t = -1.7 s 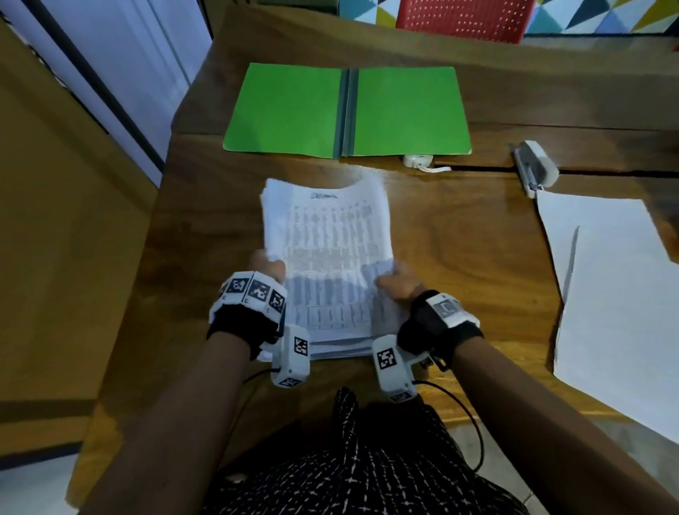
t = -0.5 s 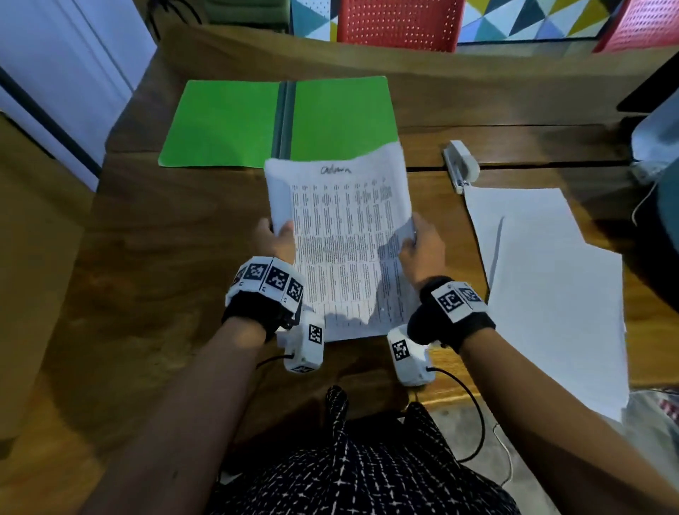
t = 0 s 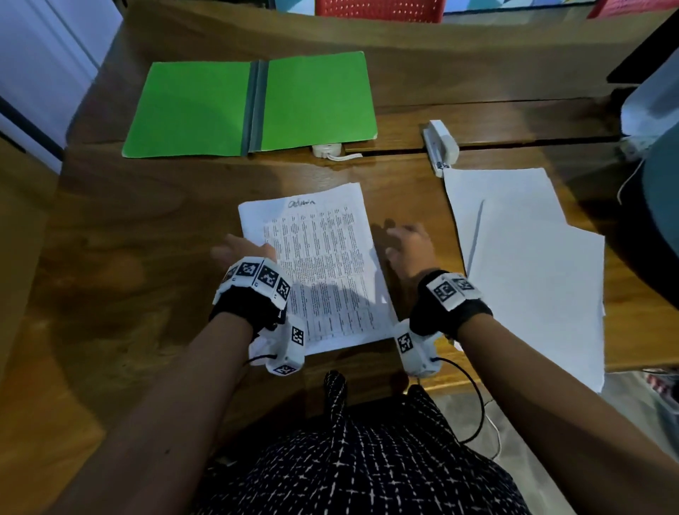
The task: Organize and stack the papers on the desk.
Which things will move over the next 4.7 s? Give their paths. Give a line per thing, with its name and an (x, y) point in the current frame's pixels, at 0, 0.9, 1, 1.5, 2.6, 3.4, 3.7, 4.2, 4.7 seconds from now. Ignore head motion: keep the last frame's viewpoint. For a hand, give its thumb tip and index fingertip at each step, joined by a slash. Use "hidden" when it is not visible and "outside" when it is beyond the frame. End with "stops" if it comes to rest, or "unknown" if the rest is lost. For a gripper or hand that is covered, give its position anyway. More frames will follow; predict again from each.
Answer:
stack of printed papers: (316, 268) (316, 268) (316, 268) (316, 268) (316, 268) (313, 146) (322, 176) (324, 176) (343, 229)
loose white paper sheets: (525, 268) (514, 261) (518, 253) (529, 77) (327, 244) hidden hidden hidden hidden
left hand: (262, 245)/(236, 245) (472, 250)/(466, 243) (478, 247)/(475, 239) (464, 155)/(434, 148) (272, 258)/(255, 230) (252, 196)/(247, 178) (256, 152)/(232, 121) (231, 129)/(207, 96) (280, 200)/(276, 205)
right hand: (394, 249)/(388, 235) (546, 265)/(563, 260) (555, 261)/(562, 255) (586, 133)/(633, 114) (390, 246)/(384, 246) (380, 189)/(385, 172) (397, 182)/(419, 140) (400, 126)/(422, 98) (400, 193)/(411, 173)

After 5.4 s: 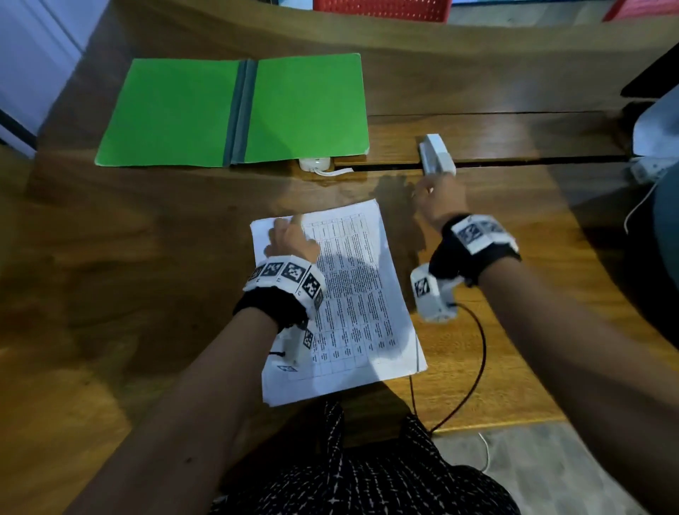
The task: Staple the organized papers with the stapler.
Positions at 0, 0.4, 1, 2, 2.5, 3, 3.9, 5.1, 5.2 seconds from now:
stack of printed papers: (337, 297) (337, 297) (337, 297) (336, 297) (341, 301) (343, 299) (352, 305) (358, 311) (358, 312)
white stapler: (437, 159) (434, 162) (399, 148) (313, 179) (297, 175) (280, 183) (283, 175) (284, 180) (295, 175)
left hand: (305, 239)/(296, 215) (349, 239)/(330, 209) (305, 230)/(287, 199) (272, 225)/(275, 226) (261, 229)/(268, 228) (259, 223)/(266, 221) (268, 221)/(270, 223) (266, 228)/(268, 229) (267, 231)/(270, 229)
right hand: (420, 191)/(417, 194) (432, 163)/(448, 163) (387, 155)/(389, 144) (294, 170)/(296, 177) (280, 170)/(291, 170) (255, 180)/(267, 190) (259, 172)/(265, 176) (260, 165)/(261, 180) (272, 160)/(271, 170)

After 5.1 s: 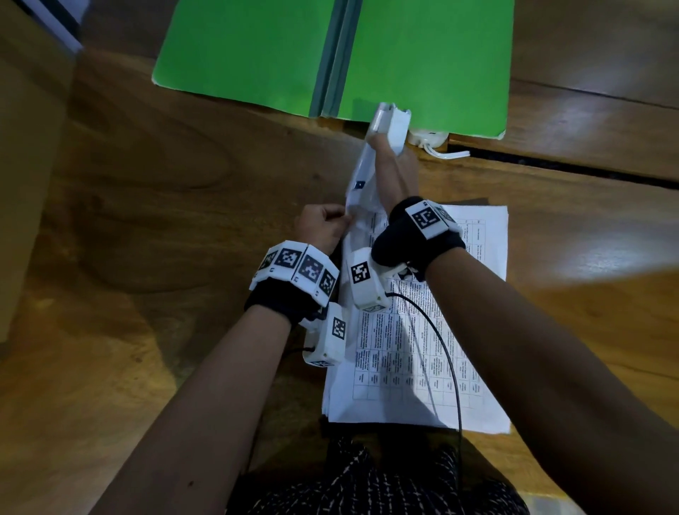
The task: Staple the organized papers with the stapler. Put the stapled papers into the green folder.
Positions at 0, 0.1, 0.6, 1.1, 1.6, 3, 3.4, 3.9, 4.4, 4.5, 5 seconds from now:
stack of printed papers: (419, 313) (419, 313) (409, 305) (410, 307) (417, 304) (400, 300) (400, 300) (400, 300) (400, 300) (453, 247) (516, 147)
white stapler: (380, 151) (394, 146) (505, 151) (542, 163) (552, 162) (558, 161) stops
green folder: (337, 55) (337, 55) (337, 55) (337, 55) (337, 55) (335, 32) (309, 2) (230, 228) (236, 263) (240, 264) (252, 266)
left hand: (353, 213)/(351, 211) (354, 217)/(355, 212) (379, 197)/(379, 214) (412, 192)/(412, 196) (420, 237)/(408, 228) (314, 113)/(300, 102) (298, 90)/(271, 98) (239, 240)/(222, 210) (305, 295)/(276, 253) (321, 304)/(290, 258) (343, 322)/(314, 265)
right hand: (368, 134)/(366, 156) (385, 131)/(382, 144) (504, 139)/(524, 143) (564, 157)/(574, 157) (565, 186)/(593, 168) (479, 99)/(478, 93) (488, 100)/(519, 65) (425, 292)/(431, 262) (465, 323)/(491, 314) (463, 318)/(489, 314) (643, 269)/(645, 223)

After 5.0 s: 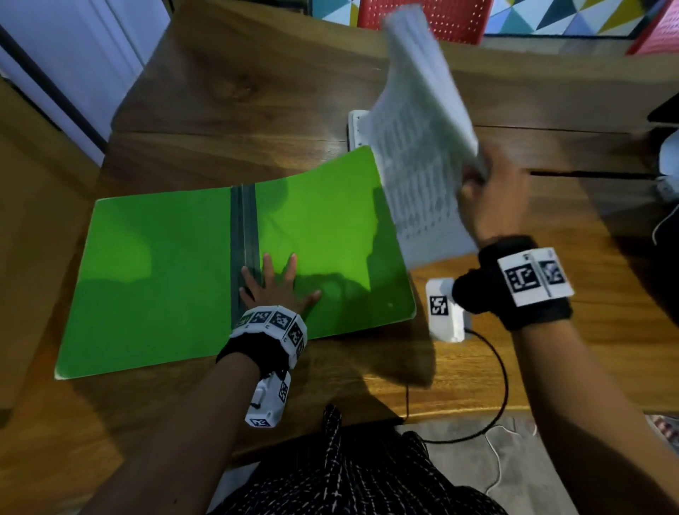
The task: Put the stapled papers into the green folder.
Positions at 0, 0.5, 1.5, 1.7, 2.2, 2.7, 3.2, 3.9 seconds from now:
stack of printed papers: (422, 154) (364, 198) (345, 253) (347, 252) (347, 251) (345, 251) (384, 320) hidden
green folder: (245, 263) (268, 263) (268, 263) (268, 263) (268, 261) (264, 262) (341, 235) (339, 255)
left hand: (321, 291)/(293, 254) (281, 270)/(272, 244) (285, 270)/(276, 268) (284, 273)/(277, 266) (167, 303)/(114, 271) (83, 262)/(94, 274) (320, 256)/(313, 245) (303, 271)/(262, 265)
right hand: (475, 175)/(471, 153) (414, 210)/(414, 199) (383, 275)/(405, 251) (384, 279)/(405, 258) (284, 292)/(282, 260) (286, 291)/(280, 265) (400, 268)/(390, 282) (399, 289)/(418, 273)

